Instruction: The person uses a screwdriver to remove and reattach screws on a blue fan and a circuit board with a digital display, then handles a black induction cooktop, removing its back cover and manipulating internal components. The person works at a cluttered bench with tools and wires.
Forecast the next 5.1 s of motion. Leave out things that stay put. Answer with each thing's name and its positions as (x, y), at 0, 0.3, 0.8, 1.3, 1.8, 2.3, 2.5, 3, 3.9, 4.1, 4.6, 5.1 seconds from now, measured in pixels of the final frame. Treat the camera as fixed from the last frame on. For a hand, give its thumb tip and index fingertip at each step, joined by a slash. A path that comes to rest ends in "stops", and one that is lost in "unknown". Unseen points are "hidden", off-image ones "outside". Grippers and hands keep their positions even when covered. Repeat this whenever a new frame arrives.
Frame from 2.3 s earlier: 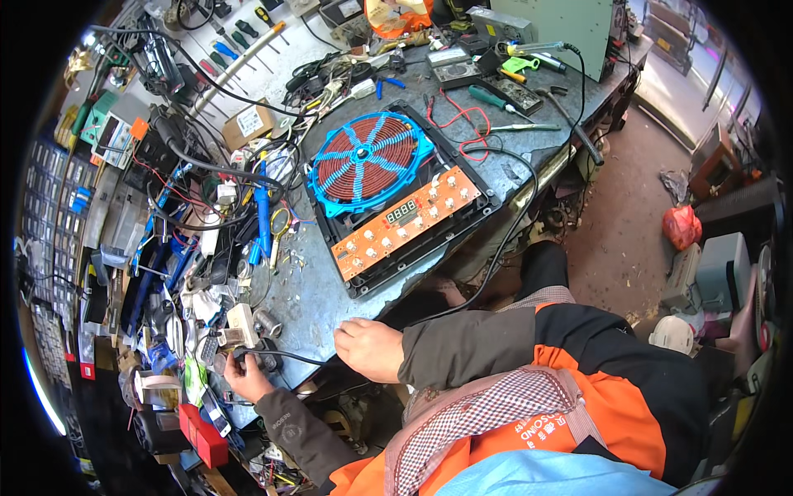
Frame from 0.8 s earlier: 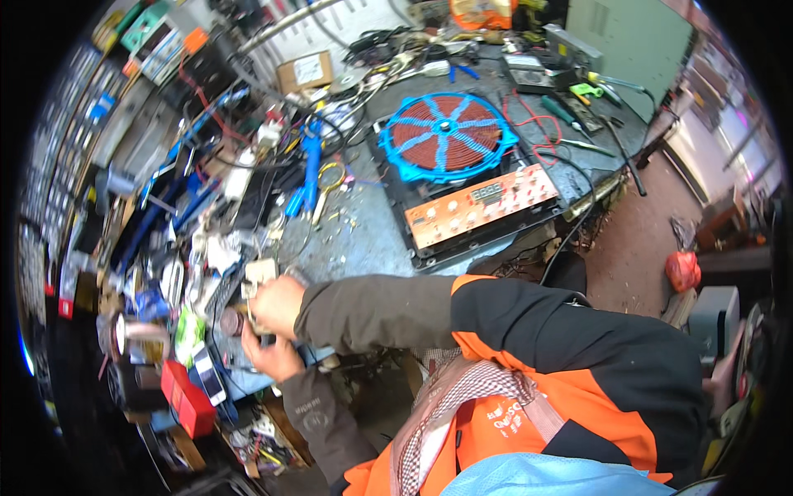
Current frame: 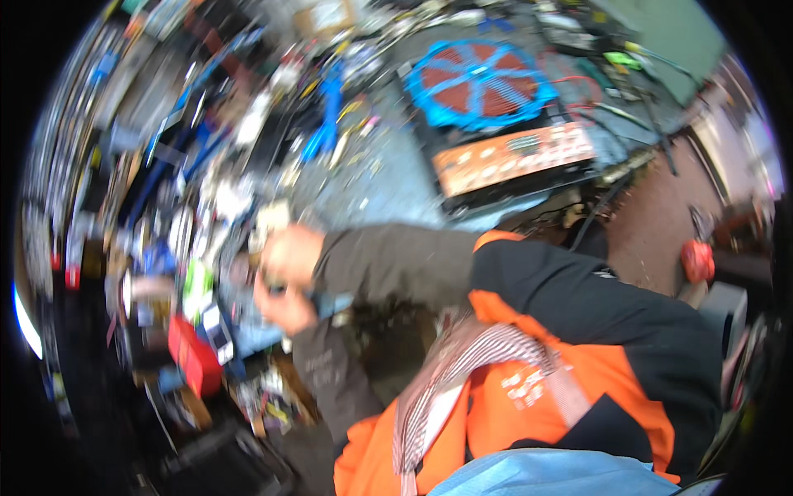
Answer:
black power plug with cord: (273, 285) (273, 264) (275, 286) (482, 257) (606, 198) (604, 188) (605, 184) (604, 183) hidden hidden hidden hidden
cream power strip: (271, 228) (280, 238) (278, 240) (269, 244) (265, 238) (267, 239) (267, 240) (270, 240) (274, 242) stops
left hand: (292, 274)/(260, 273) (298, 265)/(269, 268) (294, 264)/(265, 270) (276, 265)/(252, 270) (265, 261)/(242, 268) (264, 261)/(243, 268) (264, 264)/(242, 271) (265, 264)/(246, 271) (268, 265)/(249, 269) (269, 264)/(250, 268) (253, 284)/(239, 282) (255, 285)/(240, 282)
right hand: (279, 274)/(278, 268) (280, 268)/(283, 259) (286, 273)/(286, 279) (503, 262)/(500, 248) (605, 207)/(610, 206) (602, 198)/(609, 196) (601, 192)/(610, 190) (604, 187)/(605, 189) (617, 179)/(630, 169) (590, 189)/(635, 129) (575, 176)/(624, 109) (550, 220)/(592, 147)

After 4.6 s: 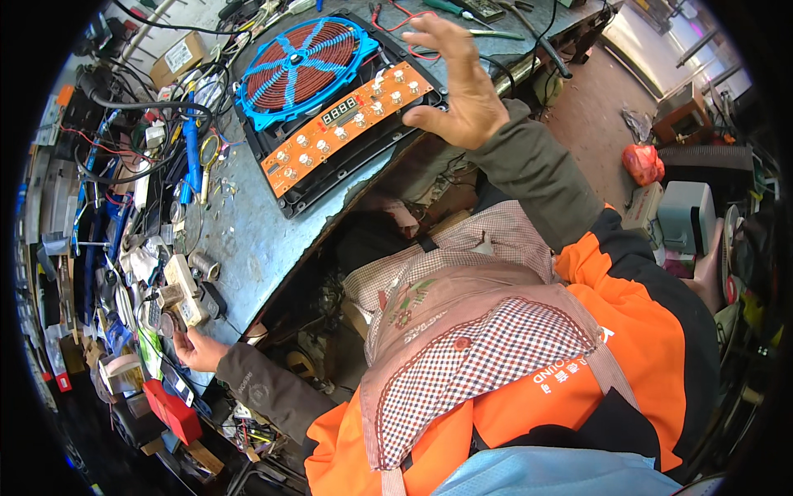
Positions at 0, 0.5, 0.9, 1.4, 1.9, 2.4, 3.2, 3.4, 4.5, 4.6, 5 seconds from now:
black power plug with cord: hidden hidden hidden hidden (489, 119) (487, 114) (477, 143) (488, 129) hidden hidden hidden
left hand: (186, 329)/(176, 331) (187, 330)/(176, 331) (187, 330)/(176, 332) (187, 331)/(177, 332) (186, 330)/(176, 331) (187, 329)/(178, 328) (192, 325)/(183, 324) (196, 325)/(186, 323) (202, 307)/(180, 317) (205, 317)/(183, 326) (204, 321)/(187, 329)
right hand: (401, 121)/(426, 20) (385, 180)/(388, 82) (391, 166)/(392, 81) (446, 119)/(482, 61) (495, 109)/(494, 107) (492, 101)/(486, 110) (471, 153)/(473, 141) (494, 140)/(488, 126) (472, 32)/(467, 29) (457, 44)/(454, 38) (450, 48)/(448, 44)

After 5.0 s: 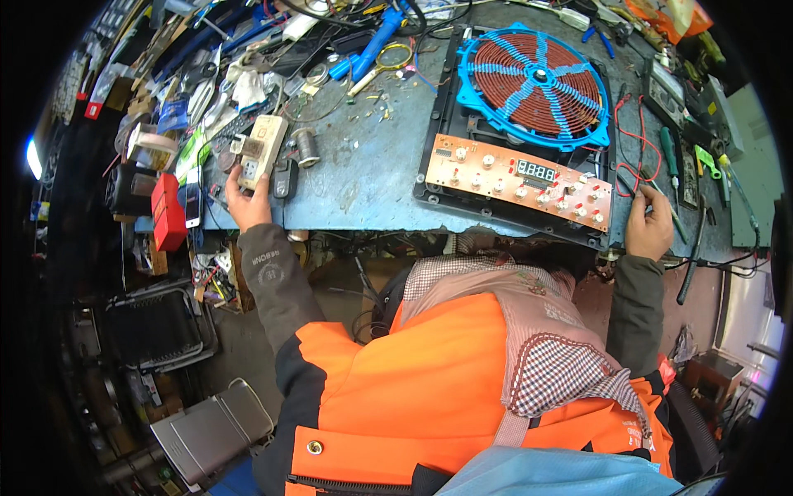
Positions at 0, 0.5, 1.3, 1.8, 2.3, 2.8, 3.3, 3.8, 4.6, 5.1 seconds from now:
claw hammer with black grip: (694, 252) (694, 252) (694, 252) (694, 252) (701, 239) (711, 224) (686, 237) (674, 94) (623, 4) (622, 4)
cream power strip: (260, 151) (264, 147) (271, 139) stops
left hand: (262, 175)/(241, 167) (293, 108)/(283, 93) (341, 112)/(340, 93) (341, 111)/(337, 94) (344, 111)/(343, 93) (343, 106)/(341, 90) (347, 112)/(349, 97) (358, 110)/(360, 97) (357, 112)/(360, 106) (356, 113)/(359, 105)
right hand: (642, 193)/(643, 189) (640, 195)/(643, 193) (626, 76)/(631, 67) (690, 217)/(695, 219) (693, 264)/(699, 269) (704, 234)/(710, 242) (672, 251)/(670, 251) (665, 149)/(670, 130) (617, 14)/(625, 14) (617, 16)/(625, 12)

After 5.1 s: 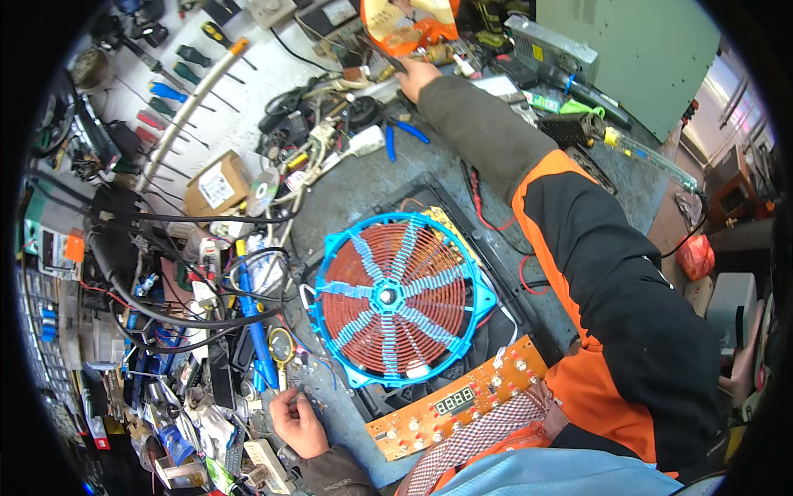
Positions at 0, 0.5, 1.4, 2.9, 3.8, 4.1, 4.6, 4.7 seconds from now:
claw hammer with black grip: (387, 57) (379, 71) (470, 175) (481, 240) stops
green-handled screwdriver: hidden hidden hidden (560, 189) (566, 186) (507, 222) (509, 232) (507, 237)
left hand: (300, 400)/(296, 394) (298, 428)/(290, 420) (276, 408)/(269, 402) (255, 398)/(252, 387) (294, 401)/(288, 389) (445, 338)/(454, 311) (457, 312)/(474, 285) (457, 310)/(474, 285)
right hand: (395, 75)/(397, 61) (396, 76)/(401, 74) (467, 141)/(470, 128) (589, 217)/(589, 204) (589, 189)/(613, 97) (566, 248)/(635, 84) (552, 256)/(640, 108) (549, 259)/(639, 109)

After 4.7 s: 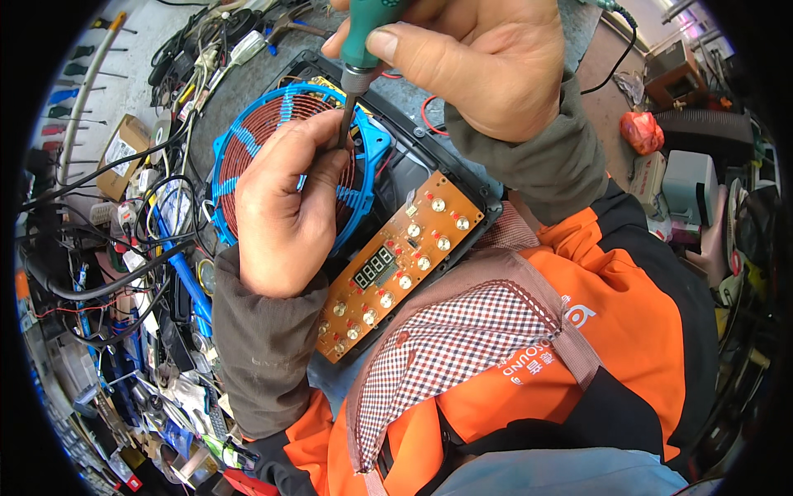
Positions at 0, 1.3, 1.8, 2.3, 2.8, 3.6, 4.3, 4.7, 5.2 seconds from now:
green-handled screwdriver: (361, 52) hidden (377, 51) (322, 110) (325, 103) (286, 98) (178, 294) (180, 334) (195, 309)
left hand: (336, 155)/(343, 119) (216, 395)/(210, 388) (256, 353)/(248, 351) (232, 351)/(227, 342) (269, 294)/(262, 281) (250, 297)/(242, 289) (270, 290)/(254, 281) (275, 281)/(256, 271) (269, 284)/(242, 271)

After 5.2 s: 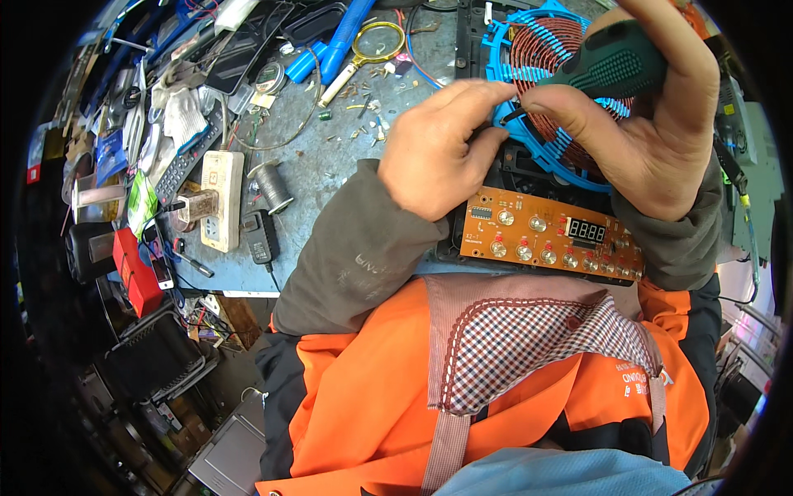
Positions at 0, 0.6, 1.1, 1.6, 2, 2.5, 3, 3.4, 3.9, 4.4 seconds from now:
green-handled screwdriver: (582, 74) (582, 61) (592, 64) (574, 65) (583, 64) (565, 70) (572, 64) (557, 71) (623, 60) (717, 56)
left hand: (489, 125)/(503, 88) (290, 152)/(289, 147) (300, 151)/(296, 150) (295, 147)/(292, 140) (296, 151)/(296, 139) (284, 131)/(278, 114) (291, 125)/(284, 109) (312, 148)/(307, 135) (329, 165)/(325, 159) (403, 68)/(413, 56)
right hand: (552, 86)/outside (553, 77)/outside (553, 97)/outside (544, 110)/outside (542, 91)/outside (543, 89)/outside (549, 71)/outside (537, 92)/outside unknown

